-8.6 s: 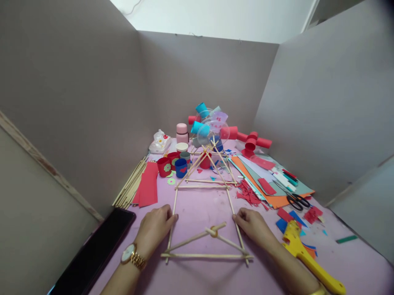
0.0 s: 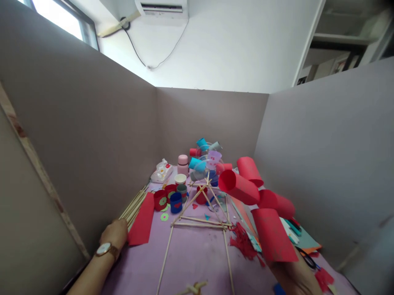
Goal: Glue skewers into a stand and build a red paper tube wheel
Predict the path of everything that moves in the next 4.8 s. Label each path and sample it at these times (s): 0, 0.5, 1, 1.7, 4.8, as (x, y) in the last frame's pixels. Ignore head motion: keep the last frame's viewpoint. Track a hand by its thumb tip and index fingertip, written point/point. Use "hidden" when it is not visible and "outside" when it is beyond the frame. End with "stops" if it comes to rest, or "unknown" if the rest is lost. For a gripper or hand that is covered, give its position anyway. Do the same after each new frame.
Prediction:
red paper tube wheel: (259, 199) (253, 191) (247, 189) (230, 186) (201, 197)
wooden skewer: hidden (136, 175) (232, 169) (238, 170) (255, 228)
left hand: (129, 229)/(125, 232) (130, 209)/(133, 211) (214, 206)/(217, 207) (219, 198)/(224, 197) (187, 205)/(171, 189)
right hand: (268, 226)/(261, 222) (263, 220)/(261, 216) (254, 216)/(253, 212) (246, 212)/(240, 222) (260, 207)/(259, 211)

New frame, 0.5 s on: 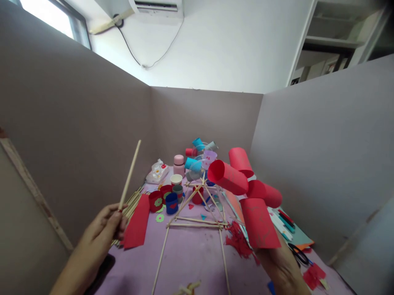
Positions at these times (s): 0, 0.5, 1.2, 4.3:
red paper tube wheel: (247, 190) (242, 188) (225, 185) (196, 197)
wooden skewer: (129, 176) (226, 169) (233, 169) (249, 226)
left hand: (122, 211)/(126, 213) (208, 206)/(212, 207) (214, 198)/(219, 196) (182, 206)/(166, 190)
right hand: (257, 219)/(255, 214) (248, 215)/(248, 211) (241, 212)/(235, 222) (254, 206)/(254, 209)

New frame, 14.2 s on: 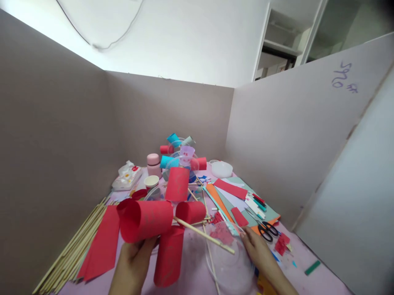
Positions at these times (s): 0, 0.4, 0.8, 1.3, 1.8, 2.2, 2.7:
red paper tube wheel: (169, 216) (179, 224) (178, 226) (177, 225) (181, 221) (176, 216) (188, 220)
wooden skewer: (195, 230) (186, 231) (187, 231) (188, 232) (199, 237) (213, 240) (266, 253)
left hand: (160, 229)/(161, 228) (161, 240)/(160, 260) (159, 244)/(157, 263) (157, 246)/(152, 262) (162, 238)/(153, 255) (160, 234)/(155, 250) (171, 235)/(163, 250)
right hand: (240, 231)/(237, 230) (214, 255)/(206, 246) (214, 252)/(210, 259) (214, 255)/(212, 265) (221, 258)/(222, 271) (233, 258)/(236, 271) (300, 266)/(284, 263)

